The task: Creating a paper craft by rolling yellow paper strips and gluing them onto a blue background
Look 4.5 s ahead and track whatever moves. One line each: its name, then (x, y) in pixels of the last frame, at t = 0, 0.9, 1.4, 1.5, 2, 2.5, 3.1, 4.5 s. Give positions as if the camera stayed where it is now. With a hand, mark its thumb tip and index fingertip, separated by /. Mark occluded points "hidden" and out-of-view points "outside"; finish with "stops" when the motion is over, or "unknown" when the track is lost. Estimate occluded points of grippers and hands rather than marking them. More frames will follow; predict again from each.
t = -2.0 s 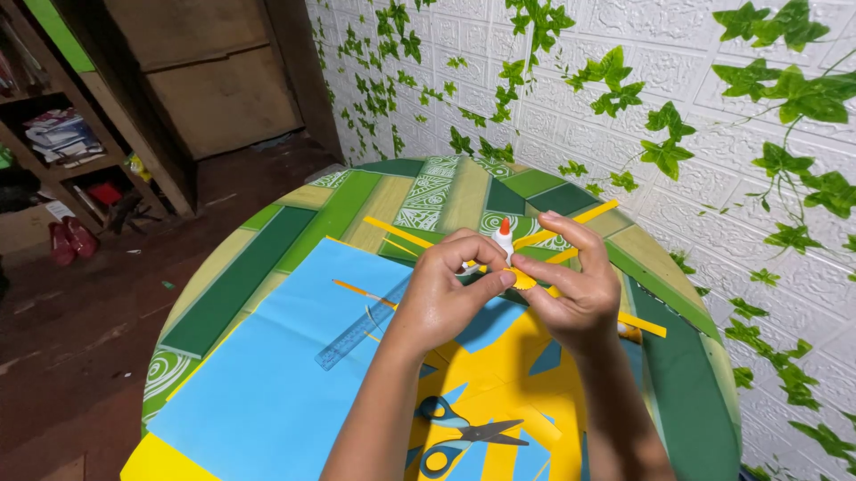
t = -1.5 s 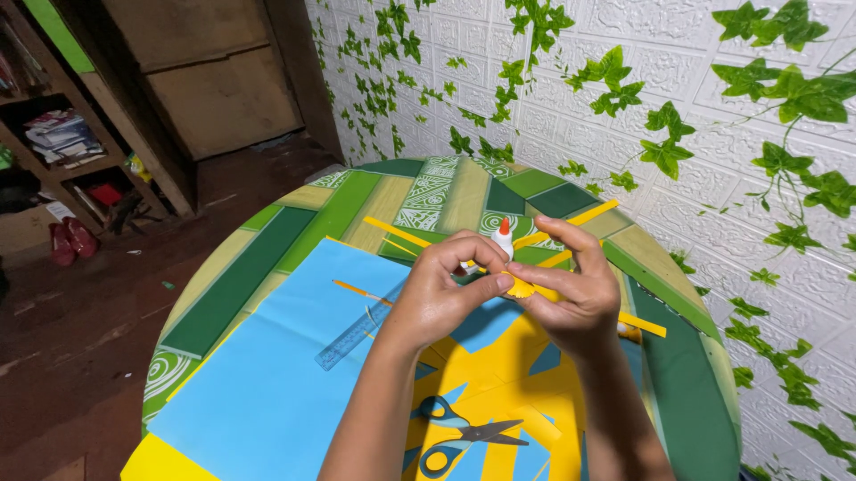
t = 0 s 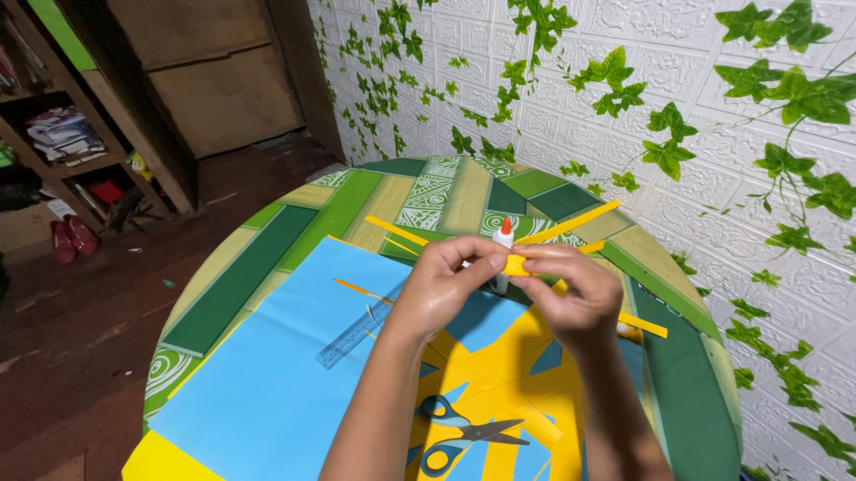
rolled yellow paper flower: (516, 266) (552, 312) (547, 316) (554, 310) (558, 305) (563, 303) (551, 330) (547, 330)
white glue bottle with orange cap: (503, 249) (503, 249) (503, 249) (503, 249) (498, 245) (474, 216) (476, 242) (475, 247)
left hand: (510, 260)/(516, 254) (529, 303)/(530, 285) (526, 281)/(524, 273) (505, 274)/(505, 269) (510, 266)/(514, 255) (491, 232)/(472, 208) (493, 262)/(483, 237) (492, 265)/(479, 238)
right hand: (512, 274)/(520, 268) (562, 317)/(557, 308) (557, 320)/(551, 309) (564, 315)/(557, 304) (568, 309)/(563, 300) (575, 307)/(570, 297) (562, 330)/(555, 322) (560, 332)/(555, 321)

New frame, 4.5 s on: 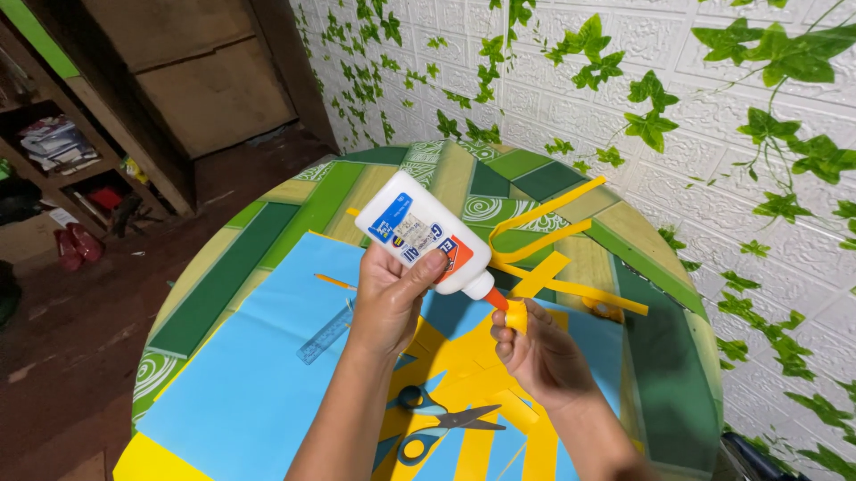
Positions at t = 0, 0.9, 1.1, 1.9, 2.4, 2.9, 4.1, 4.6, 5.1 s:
rolled yellow paper flower: (516, 315) (514, 317) (514, 317) (514, 314) (524, 315) (557, 289) (548, 290) (541, 294) (510, 311)
white glue bottle with orange cap: (425, 238) (422, 242) (421, 243) (431, 264) (421, 227) (454, 224) (476, 231) (466, 251) (466, 251)
left hand: (440, 257)/(429, 229) (442, 263)/(437, 238) (443, 266)/(440, 240) (465, 295)/(454, 269) (452, 254)/(432, 216) (469, 246)/(473, 244) (486, 250)/(491, 242) (488, 275)/(497, 267) (511, 321)/(500, 300)
right hand: (529, 317)/(525, 306) (526, 317)/(515, 313) (527, 319)/(516, 313) (528, 312)/(507, 307) (539, 313)/(518, 302) (567, 294)/(554, 283) (559, 296)/(547, 286) (551, 301)/(546, 291) (511, 328)/(515, 315)

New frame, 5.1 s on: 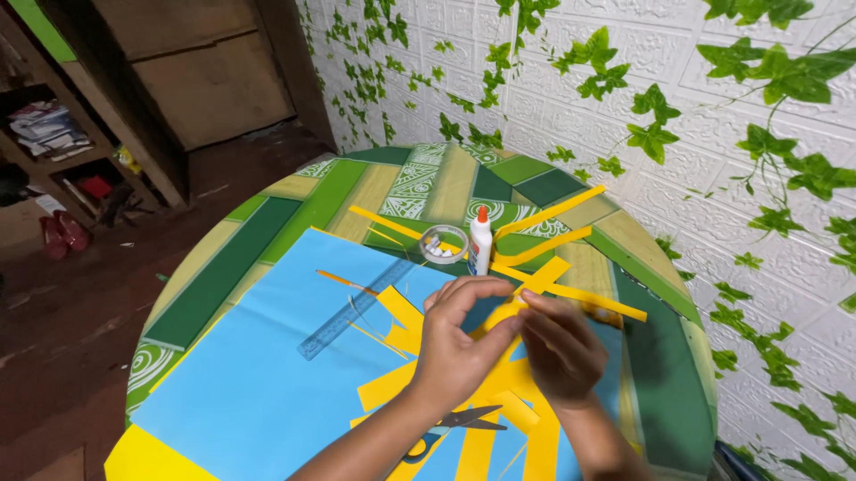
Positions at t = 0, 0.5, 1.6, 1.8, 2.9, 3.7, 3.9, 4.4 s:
rolled yellow paper flower: (520, 307) (525, 313) (506, 314) (502, 317) (506, 312) (512, 303) (511, 304) (513, 314)
left hand: (522, 316)/(512, 295) (518, 323)/(517, 310) (498, 312)/(492, 289) (498, 311)/(490, 288) (494, 316)/(501, 307) (497, 321)/(516, 310) (496, 323)/(516, 317) (514, 332)/(507, 290)
right hand: (521, 323)/(525, 311) (528, 327)/(523, 320) (504, 323)/(506, 323) (501, 328)/(502, 328) (504, 319)/(500, 320) (511, 313)/(508, 315) (513, 316)/(508, 316) (519, 325)/(529, 315)

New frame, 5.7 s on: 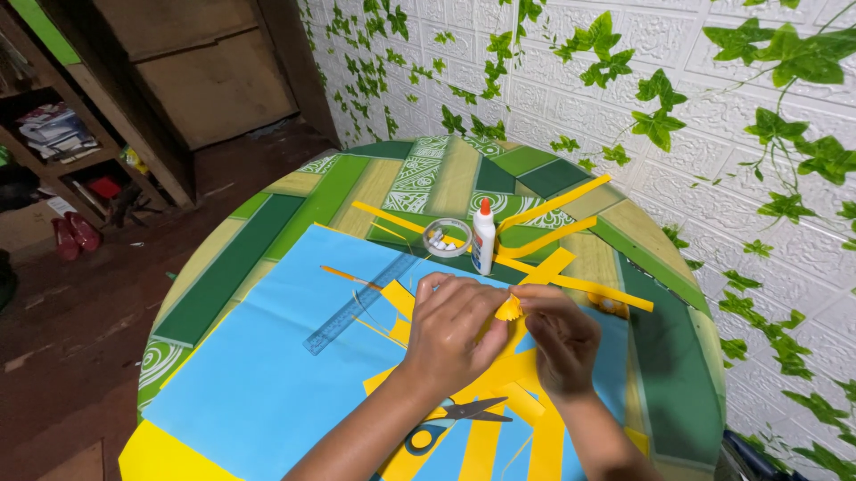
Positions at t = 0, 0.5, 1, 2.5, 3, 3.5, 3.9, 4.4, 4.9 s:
rolled yellow paper flower: (510, 309) (507, 309) (504, 309) (477, 324) (456, 344) (457, 341) (456, 343) (450, 350) (444, 348)
left hand: (502, 312)/(505, 298) (498, 309)/(500, 302) (498, 308)/(494, 301) (467, 354)/(469, 326) (438, 360)/(448, 339) (443, 361)/(449, 340) (441, 357)/(450, 342) (448, 363)/(447, 341) (443, 360)/(441, 347)
right hand: (533, 318)/(525, 308) (522, 320)/(519, 307) (510, 318)/(508, 305) (476, 333)/(481, 330) (451, 351)/(466, 340) (454, 349)/(463, 338) (453, 350)/(465, 338) (463, 355)/(456, 340) (455, 356)/(449, 341)

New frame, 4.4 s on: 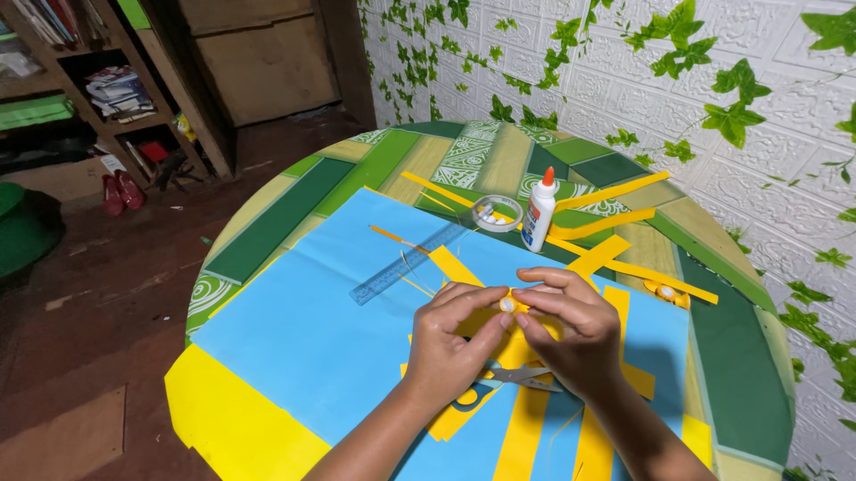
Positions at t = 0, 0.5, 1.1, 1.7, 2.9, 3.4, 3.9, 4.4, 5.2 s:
left hand: (508, 314)/(509, 292) (503, 312)/(501, 299) (502, 310)/(504, 296) (500, 306)/(491, 278) (500, 309)/(480, 270) (496, 305)/(480, 274) (481, 296)/(484, 272) (490, 305)/(493, 286) (494, 306)/(489, 292)
right hand: (520, 312)/(515, 296) (512, 312)/(507, 296) (513, 315)/(509, 302) (510, 314)/(516, 300) (507, 319)/(511, 276) (518, 306)/(509, 280) (506, 309)/(507, 286) (502, 314)/(512, 278) (507, 312)/(510, 293)

